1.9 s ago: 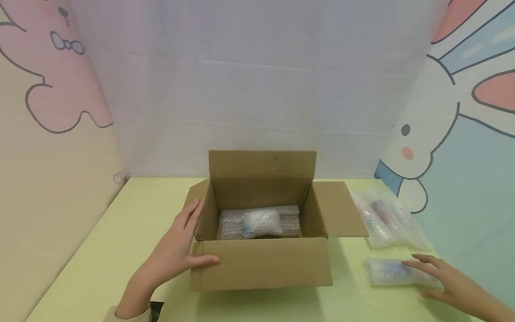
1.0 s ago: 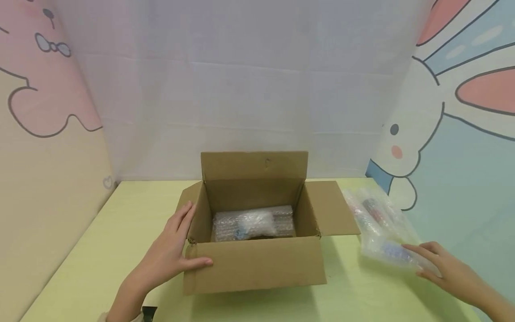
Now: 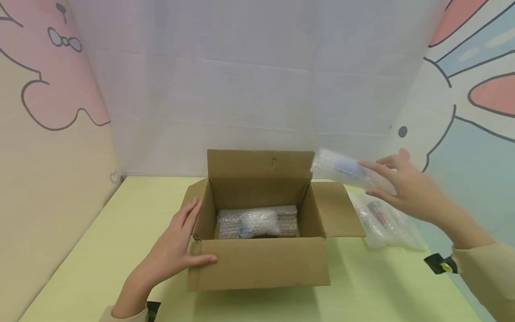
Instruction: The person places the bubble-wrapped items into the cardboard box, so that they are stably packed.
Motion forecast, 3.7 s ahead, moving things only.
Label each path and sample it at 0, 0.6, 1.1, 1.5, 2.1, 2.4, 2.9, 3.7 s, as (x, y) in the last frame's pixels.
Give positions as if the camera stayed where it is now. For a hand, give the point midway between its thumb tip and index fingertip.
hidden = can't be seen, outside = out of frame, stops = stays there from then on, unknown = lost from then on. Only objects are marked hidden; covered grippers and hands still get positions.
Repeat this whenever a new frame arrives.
bubble-wrapped blue item: (354, 172) (272, 192) (261, 222) (257, 233) (255, 239) (256, 240) (261, 238) (261, 238)
right hand: (361, 181) (281, 196) (253, 219) (249, 232) (251, 241) (250, 243) (252, 216) (340, 167)

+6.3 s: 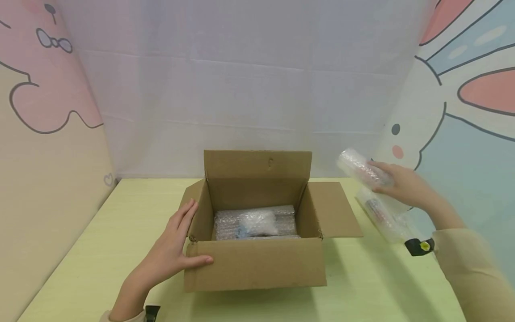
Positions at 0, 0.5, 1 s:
bubble-wrapped pink and white item: (368, 171) (354, 163) (320, 170)
right hand: (368, 176) (356, 170) (324, 176)

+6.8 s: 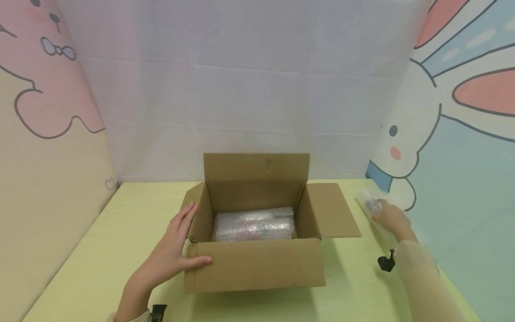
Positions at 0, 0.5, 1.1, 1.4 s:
bubble-wrapped black and red item: (380, 213) (380, 209) (374, 180) (366, 165)
right hand: (375, 209) (374, 203) (371, 178) (366, 165)

